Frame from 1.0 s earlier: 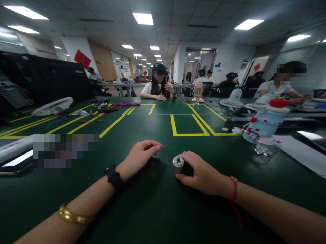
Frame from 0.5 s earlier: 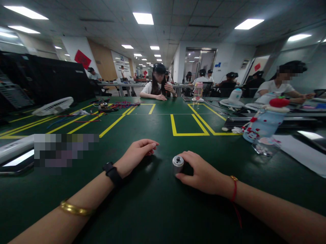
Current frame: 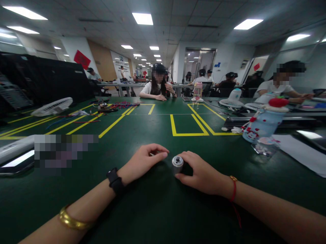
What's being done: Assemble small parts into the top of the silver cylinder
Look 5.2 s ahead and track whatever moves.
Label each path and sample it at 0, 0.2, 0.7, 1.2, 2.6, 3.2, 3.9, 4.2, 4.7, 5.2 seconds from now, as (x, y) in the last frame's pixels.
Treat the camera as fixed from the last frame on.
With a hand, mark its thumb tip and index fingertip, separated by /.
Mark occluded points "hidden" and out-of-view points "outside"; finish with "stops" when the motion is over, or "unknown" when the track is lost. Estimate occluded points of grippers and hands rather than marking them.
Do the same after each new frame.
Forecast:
small metal gear: (178, 159) (179, 159) (178, 156) (168, 167) (166, 172) (169, 157) (177, 159) (177, 159) (177, 157) (175, 154)
left hand: (167, 154)/(168, 153) (178, 159)/(179, 156) (178, 156)/(180, 155) (168, 168)/(170, 169) (159, 171)/(164, 165) (169, 158)/(170, 158) (163, 150)/(166, 150) (156, 145)/(159, 145) (176, 157)/(178, 155) (175, 153)/(176, 154)

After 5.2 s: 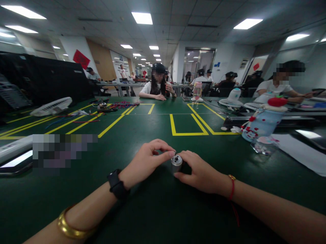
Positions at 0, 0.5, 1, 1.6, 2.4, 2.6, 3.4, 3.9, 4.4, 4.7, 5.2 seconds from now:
small metal gear: (175, 153) (166, 162) (165, 170) (167, 166) (177, 158) (177, 158) (177, 158) (177, 155) (169, 158) (167, 167) (165, 169)
left hand: (174, 153)/(175, 153) (166, 163)/(168, 163) (163, 166)/(169, 164) (167, 166)/(168, 164) (167, 152)/(171, 149) (161, 150)/(163, 151) (167, 152)/(169, 152) (177, 154)/(179, 155) (168, 158)/(171, 159) (167, 168)/(169, 169) (163, 161)/(167, 159)

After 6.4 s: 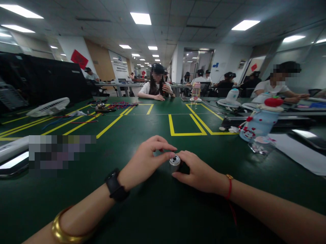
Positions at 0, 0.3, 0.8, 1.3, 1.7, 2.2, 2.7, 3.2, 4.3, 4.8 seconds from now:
small metal gear: (176, 152) (176, 158) (175, 158) (175, 158) (175, 158) (176, 157) (171, 152) (167, 165) (166, 167) (167, 156)
left hand: (174, 154)/(177, 151) (175, 159)/(180, 157) (161, 152)/(164, 153) (156, 149)/(158, 151) (165, 155)/(168, 157) (176, 157)/(177, 158) (169, 152)/(172, 153) (167, 166)/(170, 165) (160, 160)/(161, 157) (167, 156)/(168, 156)

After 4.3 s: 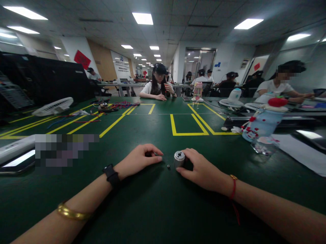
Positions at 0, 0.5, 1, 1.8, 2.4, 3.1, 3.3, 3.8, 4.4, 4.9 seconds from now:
small metal gear: (169, 166) (169, 156) (178, 151) (179, 153) (179, 153) (180, 153) (178, 151) (169, 162) (167, 165) (167, 165)
left hand: (162, 159)/(163, 156) (169, 156)/(171, 156) (178, 150)/(180, 151) (156, 144)/(157, 146) (162, 148)/(163, 149) (179, 153)/(181, 154) (177, 150)/(179, 150) (169, 161)/(171, 161) (165, 166)/(168, 161) (160, 168)/(166, 159)

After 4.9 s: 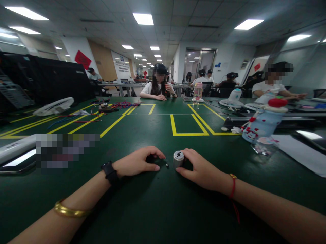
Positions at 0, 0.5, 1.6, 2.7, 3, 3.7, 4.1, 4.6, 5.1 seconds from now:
small metal gear: (167, 165) (167, 165) (167, 165) (167, 165) (178, 153) (171, 151) (169, 162) stops
left hand: (161, 167)/(166, 159) (168, 167)/(169, 164) (174, 152)/(179, 148) (173, 153)/(176, 153) (177, 154)/(179, 151) (170, 151)/(172, 151) (169, 162)/(171, 163) (167, 160)/(171, 158) (159, 151)/(162, 150)

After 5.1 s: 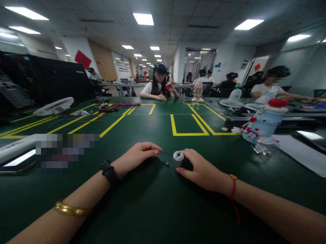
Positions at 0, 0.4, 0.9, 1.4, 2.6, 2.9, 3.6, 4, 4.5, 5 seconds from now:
small metal gear: (168, 164) (168, 164) (177, 147) (178, 153) (178, 153) (178, 153) (175, 150) (171, 161) (170, 165) (169, 166)
left hand: (160, 151)/(163, 150) (167, 167)/(169, 162) (174, 148)/(177, 146) (170, 148)/(174, 148) (167, 162)/(169, 160) (175, 157)/(177, 152) (174, 150)/(176, 150) (171, 162)/(173, 163) (170, 166)/(174, 166) (159, 148)/(163, 147)

